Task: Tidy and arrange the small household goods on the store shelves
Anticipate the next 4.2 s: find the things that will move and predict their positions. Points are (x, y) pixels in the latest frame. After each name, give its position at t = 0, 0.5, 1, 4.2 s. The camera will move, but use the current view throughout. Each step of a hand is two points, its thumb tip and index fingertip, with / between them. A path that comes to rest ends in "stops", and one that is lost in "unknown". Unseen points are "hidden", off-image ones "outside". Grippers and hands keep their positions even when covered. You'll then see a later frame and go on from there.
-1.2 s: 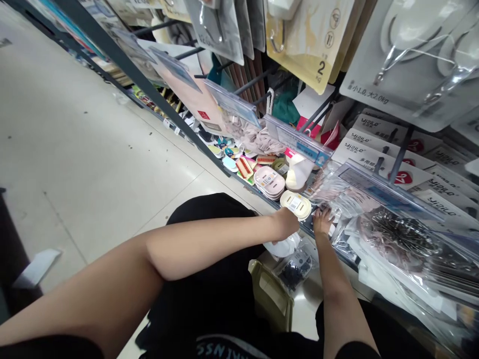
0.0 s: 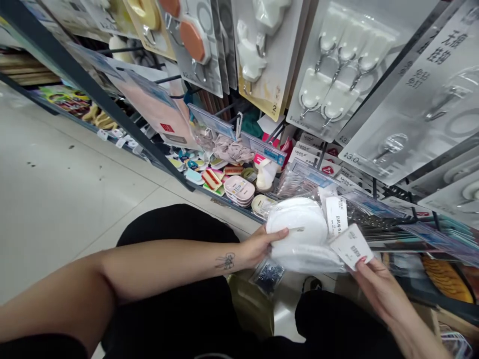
packaged white clothesline roll: (298, 224) (292, 251) hidden hidden
packaged white clothesline roll: (314, 258) (315, 283) (306, 285) (271, 235)
left hand: (291, 231)/(295, 225) (284, 290)/(287, 275) (307, 248)/(309, 233) (261, 243)/(272, 225)
right hand: (356, 260)/(351, 251) (341, 246)/(337, 238) (330, 247)/(325, 241) unknown

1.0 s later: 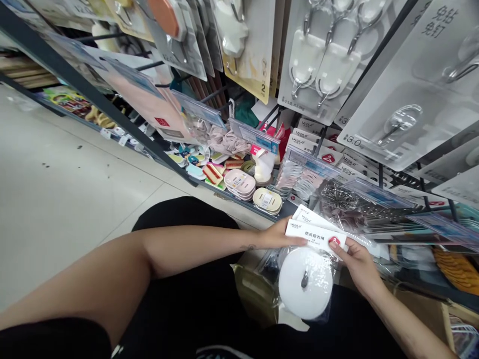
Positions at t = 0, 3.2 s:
packaged white clothesline roll: (305, 279) (271, 228)
left hand: (306, 242)/(310, 226) (262, 237)/(273, 218)

